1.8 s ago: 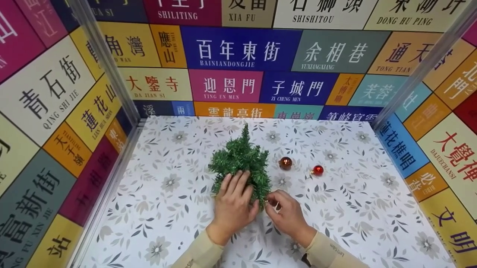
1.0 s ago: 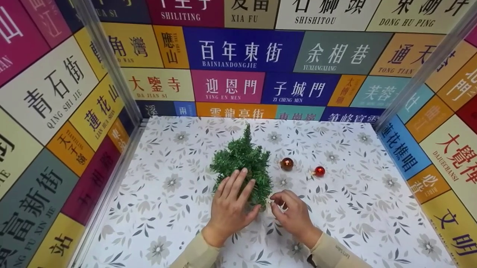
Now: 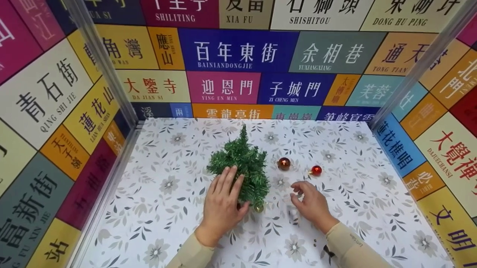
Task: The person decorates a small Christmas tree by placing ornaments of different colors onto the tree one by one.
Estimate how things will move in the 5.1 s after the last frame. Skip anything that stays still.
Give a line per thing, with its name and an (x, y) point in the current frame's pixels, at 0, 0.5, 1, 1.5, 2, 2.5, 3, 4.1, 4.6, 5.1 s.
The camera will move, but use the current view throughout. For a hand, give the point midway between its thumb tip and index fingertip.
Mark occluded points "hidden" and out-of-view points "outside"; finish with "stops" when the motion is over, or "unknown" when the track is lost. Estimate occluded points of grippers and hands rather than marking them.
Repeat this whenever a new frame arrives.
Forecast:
shiny red ball ornament: (316, 170) (317, 171) (316, 173) (315, 173) (315, 173) (315, 173) (315, 173) (319, 173) (315, 172) (300, 174)
left hand: (251, 184) (250, 185) (248, 186) (243, 186) (238, 186) (231, 187) stops
right hand: (297, 186) (322, 167) (319, 168) (319, 168) (319, 168) (320, 168) (319, 168) (323, 168) (319, 167) (303, 170)

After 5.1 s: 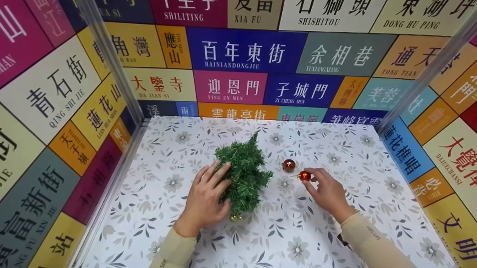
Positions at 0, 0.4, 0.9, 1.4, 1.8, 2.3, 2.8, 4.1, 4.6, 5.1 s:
shiny red ball ornament: (305, 176) (292, 182) (280, 192) (268, 198) (262, 202) (260, 202) (259, 207) (254, 216) (253, 210) (254, 206)
left hand: (235, 187) (234, 186) (235, 186) (247, 191) (256, 199) (256, 200) (251, 198) (253, 195) (248, 191) (247, 186)
right hand: (308, 173) (297, 178) (284, 187) (272, 194) (268, 196) (266, 196) (263, 201) (258, 199) (259, 192) (259, 187)

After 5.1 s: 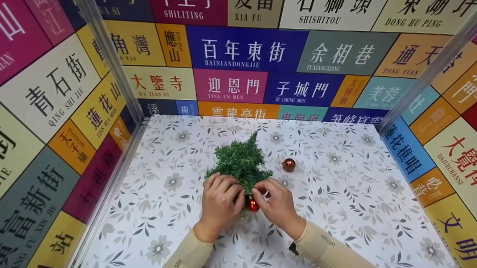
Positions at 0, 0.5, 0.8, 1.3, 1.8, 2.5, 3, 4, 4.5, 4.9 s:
shiny red ball ornament: (253, 205) (254, 210) (255, 210) (255, 208) (256, 207) (253, 206) (252, 206) (253, 206) (252, 213) (245, 218)
right hand: (259, 186) (259, 193) (259, 194) (259, 193) (258, 190) (258, 189) (258, 189) (260, 188) (257, 198) (254, 201)

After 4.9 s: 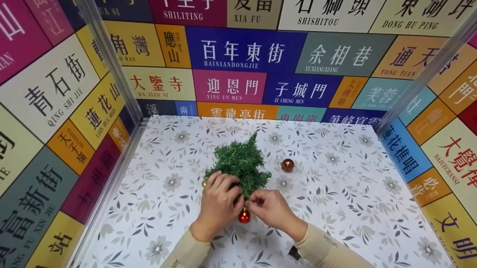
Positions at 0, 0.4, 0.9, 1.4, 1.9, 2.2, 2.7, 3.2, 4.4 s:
shiny red ball ornament: (244, 217) (250, 212) (251, 211) (252, 211) (248, 209) stops
left hand: (244, 188) (245, 188) (246, 189) (245, 177) (244, 177) (244, 179) (244, 181) (243, 181) (239, 181)
right hand: (253, 201) (255, 197) (258, 194) (263, 194) (280, 192) (287, 191) (295, 183) (299, 167) (293, 162)

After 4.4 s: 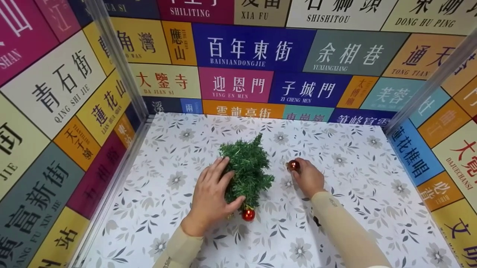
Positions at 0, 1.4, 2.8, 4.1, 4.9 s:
shiny bronze ball ornament: (294, 165) (294, 166) (294, 165) (292, 173) (285, 181)
left hand: (244, 181) (235, 178) (232, 177) (232, 179) (234, 182)
right hand: (298, 162) (299, 162) (299, 162) (299, 169) (292, 179)

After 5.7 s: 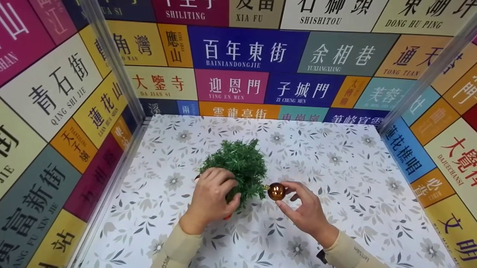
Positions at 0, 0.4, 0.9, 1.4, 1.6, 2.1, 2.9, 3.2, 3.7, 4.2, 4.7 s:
shiny bronze ball ornament: (277, 191) (268, 197) (263, 198) (261, 204) (258, 206) (252, 209) (252, 212) (255, 210) (261, 201) (262, 198) (262, 198)
left hand: (242, 185) (255, 192) (251, 189) (248, 188) (251, 189) (250, 191) (255, 193) (256, 193) (257, 184) (258, 181) (256, 179)
right hand: (284, 189) (275, 194) (271, 196) (268, 198) (266, 199) (262, 199) (260, 199) (262, 198) (269, 189) (269, 184) (267, 182)

